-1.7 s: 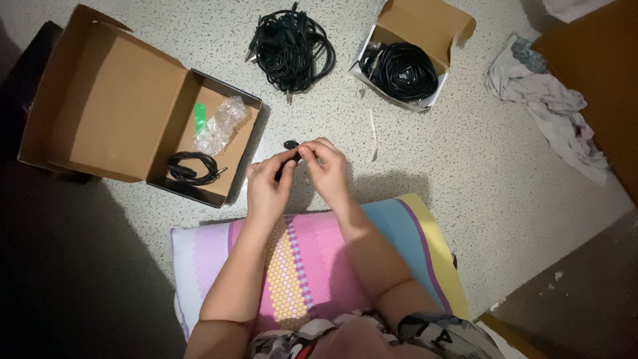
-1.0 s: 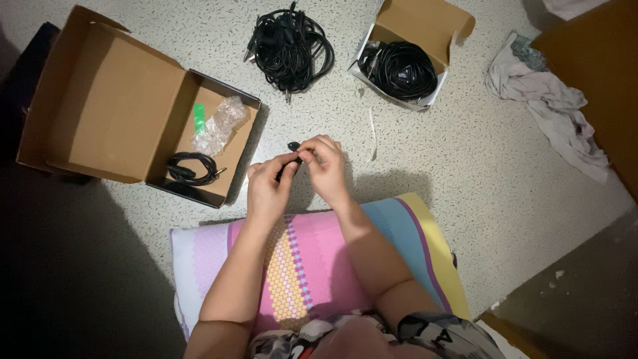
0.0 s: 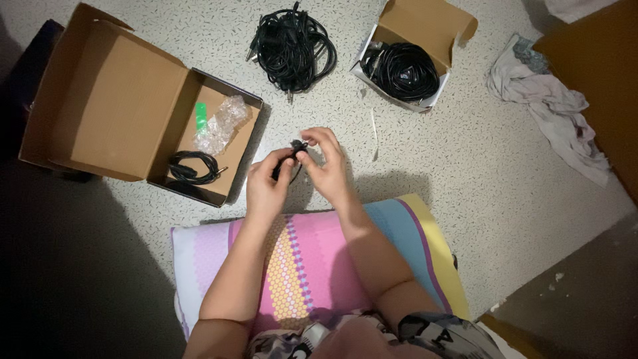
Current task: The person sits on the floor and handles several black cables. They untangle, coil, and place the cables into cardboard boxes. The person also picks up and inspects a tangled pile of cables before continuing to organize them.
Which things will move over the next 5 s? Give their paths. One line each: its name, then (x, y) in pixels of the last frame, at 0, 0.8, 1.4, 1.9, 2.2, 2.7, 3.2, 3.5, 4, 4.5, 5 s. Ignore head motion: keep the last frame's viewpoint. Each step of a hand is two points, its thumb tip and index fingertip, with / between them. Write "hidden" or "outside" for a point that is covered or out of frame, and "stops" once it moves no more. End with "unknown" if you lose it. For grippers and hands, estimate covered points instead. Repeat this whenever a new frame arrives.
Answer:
right hand: (300, 156)/(305, 138) (297, 155)/(298, 143) (298, 152)/(301, 141) (305, 145)/(300, 143) (306, 145)/(304, 140) (300, 151)/(299, 141) (302, 151)/(303, 146) (307, 145)/(309, 134) (300, 148)/(302, 143) (307, 154)/(291, 139) (299, 150)/(301, 145)

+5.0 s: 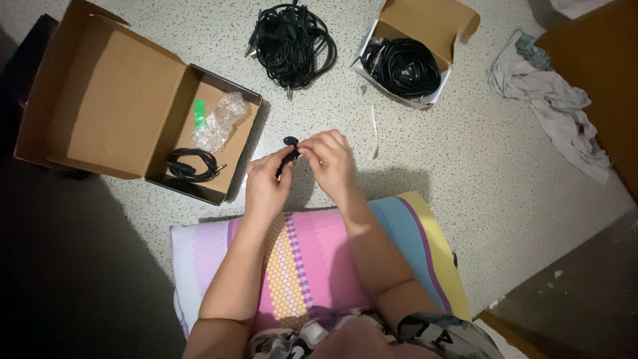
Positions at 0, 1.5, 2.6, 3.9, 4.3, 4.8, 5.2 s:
small coiled black cable: (288, 158) (294, 154) (289, 144) (177, 147) (179, 150) (185, 162) (185, 162)
left hand: (290, 164)/(290, 148) (292, 160)/(289, 146) (293, 157)/(287, 140) (189, 136)/(178, 127) (193, 131)/(175, 128) (228, 130)/(203, 103) (275, 136)/(258, 112)
right hand: (300, 149)/(301, 144) (299, 152)/(302, 152) (300, 150)/(297, 140) (215, 130)/(211, 131) (214, 133)/(217, 128) (256, 88)/(248, 63) (272, 74)/(273, 44)

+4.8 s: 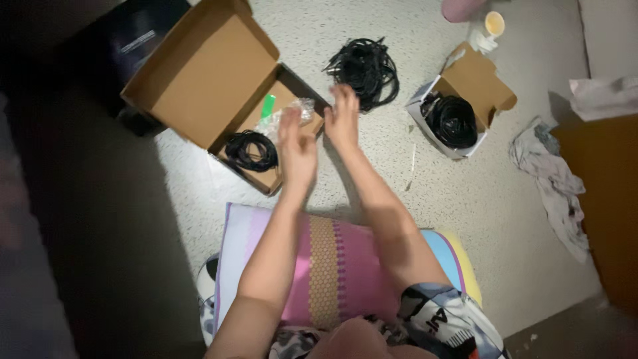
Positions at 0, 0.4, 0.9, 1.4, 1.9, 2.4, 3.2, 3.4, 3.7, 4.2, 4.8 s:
tangled thin black cable: (362, 76) (362, 76) (362, 81) (361, 87) (357, 90) (357, 97) (351, 106) (350, 108) (353, 116) (356, 125) (354, 144)
left hand: (307, 137)/(297, 108) (340, 154)/(330, 130) (342, 158)/(336, 136) (344, 158)/(338, 136) (344, 156)/(337, 134) (345, 158)/(337, 136) (345, 160)/(338, 138) (344, 161)/(337, 139) (343, 163)/(337, 141) (345, 170)/(338, 145) (342, 163)/(338, 148)
right hand: (328, 109)/(332, 88) (341, 102)/(351, 79) (357, 101)/(366, 96) (367, 100)/(383, 89) (366, 89)/(379, 80) (368, 98)/(377, 76) (364, 113)/(357, 92) (363, 118)/(356, 105) (366, 129)/(371, 124) (368, 142)/(374, 136) (385, 145)/(389, 146)

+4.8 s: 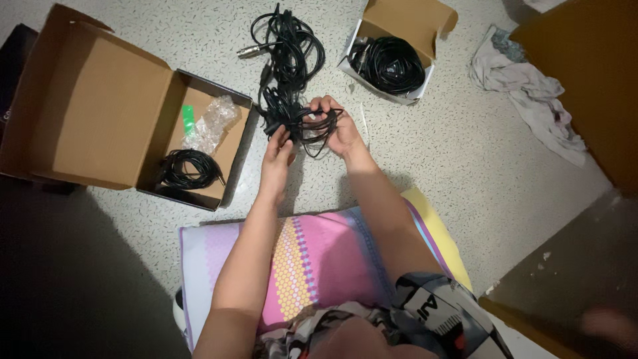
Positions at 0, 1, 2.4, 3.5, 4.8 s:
tangled thin black cable: (296, 120) (290, 122) (293, 125) (282, 133) (285, 136)
left hand: (288, 143)/(283, 128) (261, 136)/(270, 133) (287, 145)/(280, 126) (272, 144)/(273, 137) (270, 139)/(262, 126)
right hand: (323, 110)/(328, 110) (315, 103)/(313, 95) (311, 93)/(299, 90) (287, 129)/(290, 119) (301, 142)/(287, 103)

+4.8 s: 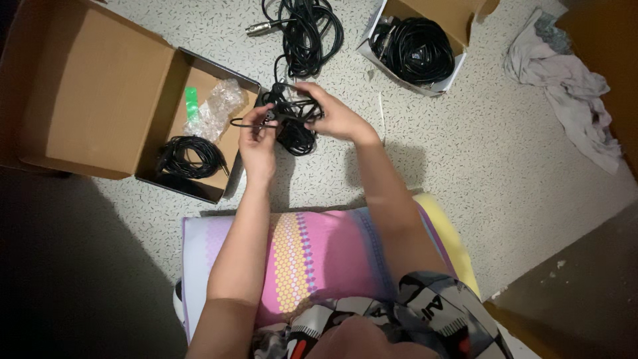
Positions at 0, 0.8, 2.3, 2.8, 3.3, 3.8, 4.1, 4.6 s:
tangled thin black cable: (290, 122) (294, 114) (288, 117) (298, 123) (298, 123) (298, 127) (299, 133) (297, 128)
left hand: (273, 123)/(265, 109) (246, 123)/(255, 119) (255, 123)/(202, 120) (299, 135)/(294, 118) (282, 128)/(270, 113) (283, 131)/(283, 119) (289, 145)/(291, 136) (284, 144)/(282, 136)
right hand: (307, 128)/(294, 85) (332, 80)/(329, 70) (308, 114)/(304, 104) (334, 111)/(336, 99) (336, 95)/(342, 88) (369, 56)/(365, 52) (342, 93)/(341, 86) (316, 98)/(317, 103)

